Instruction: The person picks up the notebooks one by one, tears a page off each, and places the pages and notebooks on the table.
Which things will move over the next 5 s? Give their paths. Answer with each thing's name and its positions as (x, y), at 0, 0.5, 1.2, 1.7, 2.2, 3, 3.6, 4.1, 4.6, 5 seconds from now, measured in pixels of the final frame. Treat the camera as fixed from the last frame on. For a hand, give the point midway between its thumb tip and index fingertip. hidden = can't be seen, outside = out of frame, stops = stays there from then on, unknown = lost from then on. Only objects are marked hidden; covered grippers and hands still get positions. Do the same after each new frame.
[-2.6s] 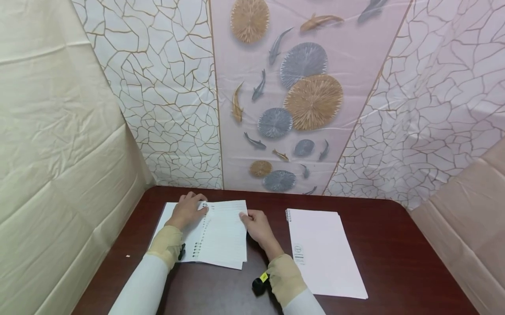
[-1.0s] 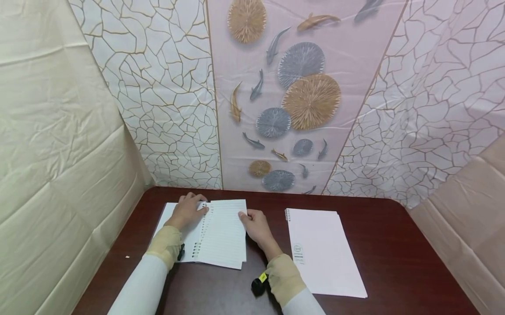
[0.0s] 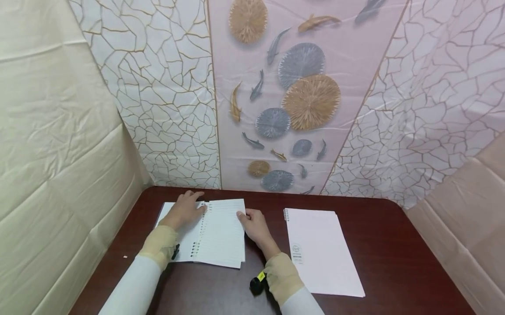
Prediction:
left hand: (210, 198) (211, 204) (211, 225) stops
right hand: (246, 216) (248, 216) (248, 215) (248, 216) (243, 218) (241, 233) stops

